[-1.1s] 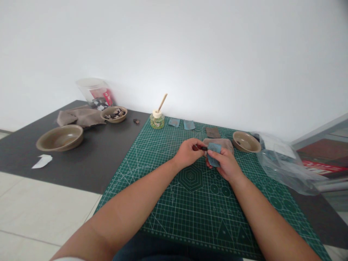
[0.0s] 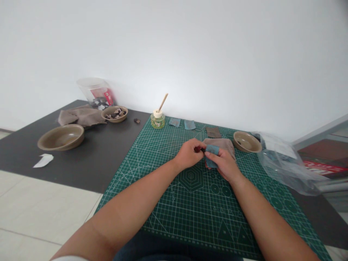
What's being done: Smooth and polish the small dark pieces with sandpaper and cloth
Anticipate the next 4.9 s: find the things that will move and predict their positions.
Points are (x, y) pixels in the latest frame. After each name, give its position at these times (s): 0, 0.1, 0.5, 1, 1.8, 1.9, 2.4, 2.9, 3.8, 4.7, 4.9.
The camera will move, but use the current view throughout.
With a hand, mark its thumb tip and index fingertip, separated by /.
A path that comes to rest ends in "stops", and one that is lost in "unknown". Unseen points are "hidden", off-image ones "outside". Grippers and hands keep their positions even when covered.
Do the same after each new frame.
small dark piece: (200, 149) (200, 149) (200, 150) (200, 150) (198, 148) (193, 144) (193, 147) stops
blue-grey sandpaper sheet: (212, 155) (211, 155) (210, 156) (211, 156) (210, 155) (211, 154) (210, 151) (207, 153) (205, 157) stops
left hand: (201, 153)/(206, 152) (201, 153)/(206, 153) (201, 154)/(205, 155) (202, 155)/(205, 155) (199, 150)/(202, 149) (194, 147)/(196, 145) (194, 149)/(195, 151) stops
right hand: (204, 152)/(204, 154) (203, 153)/(204, 155) (203, 153)/(204, 157) (203, 153)/(204, 156) (203, 152)/(203, 154) (204, 151)/(205, 152) (207, 151)/(208, 144) (205, 153)/(205, 151) (205, 153)/(206, 157) stops

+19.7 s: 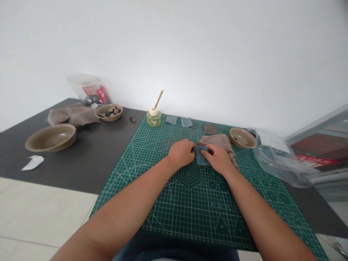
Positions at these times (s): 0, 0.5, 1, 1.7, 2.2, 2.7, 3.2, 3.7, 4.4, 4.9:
blue-grey sandpaper sheet: (201, 155) (206, 152) (211, 155) (211, 160) (212, 163) (210, 161) (212, 162) (214, 161) stops
left hand: (193, 150)/(192, 151) (196, 147)/(198, 147) (200, 149)/(202, 149) (198, 151)/(203, 149) (198, 151)/(203, 150) (197, 151)/(202, 150) (199, 153)/(203, 153) (197, 151)/(202, 150) (201, 150)/(202, 151) (200, 152)/(204, 151)

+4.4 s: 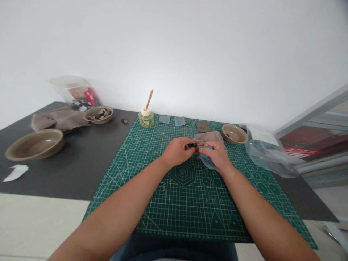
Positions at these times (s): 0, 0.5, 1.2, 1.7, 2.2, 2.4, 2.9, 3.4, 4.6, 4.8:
left hand: (194, 148)/(195, 149) (194, 150)/(197, 149) (193, 152)/(200, 147) (193, 151)/(200, 147) (195, 150)/(199, 148) (194, 150)/(198, 149) (194, 151)/(198, 150) (194, 151)/(200, 148) (179, 126)/(179, 136) (183, 131)/(179, 139)

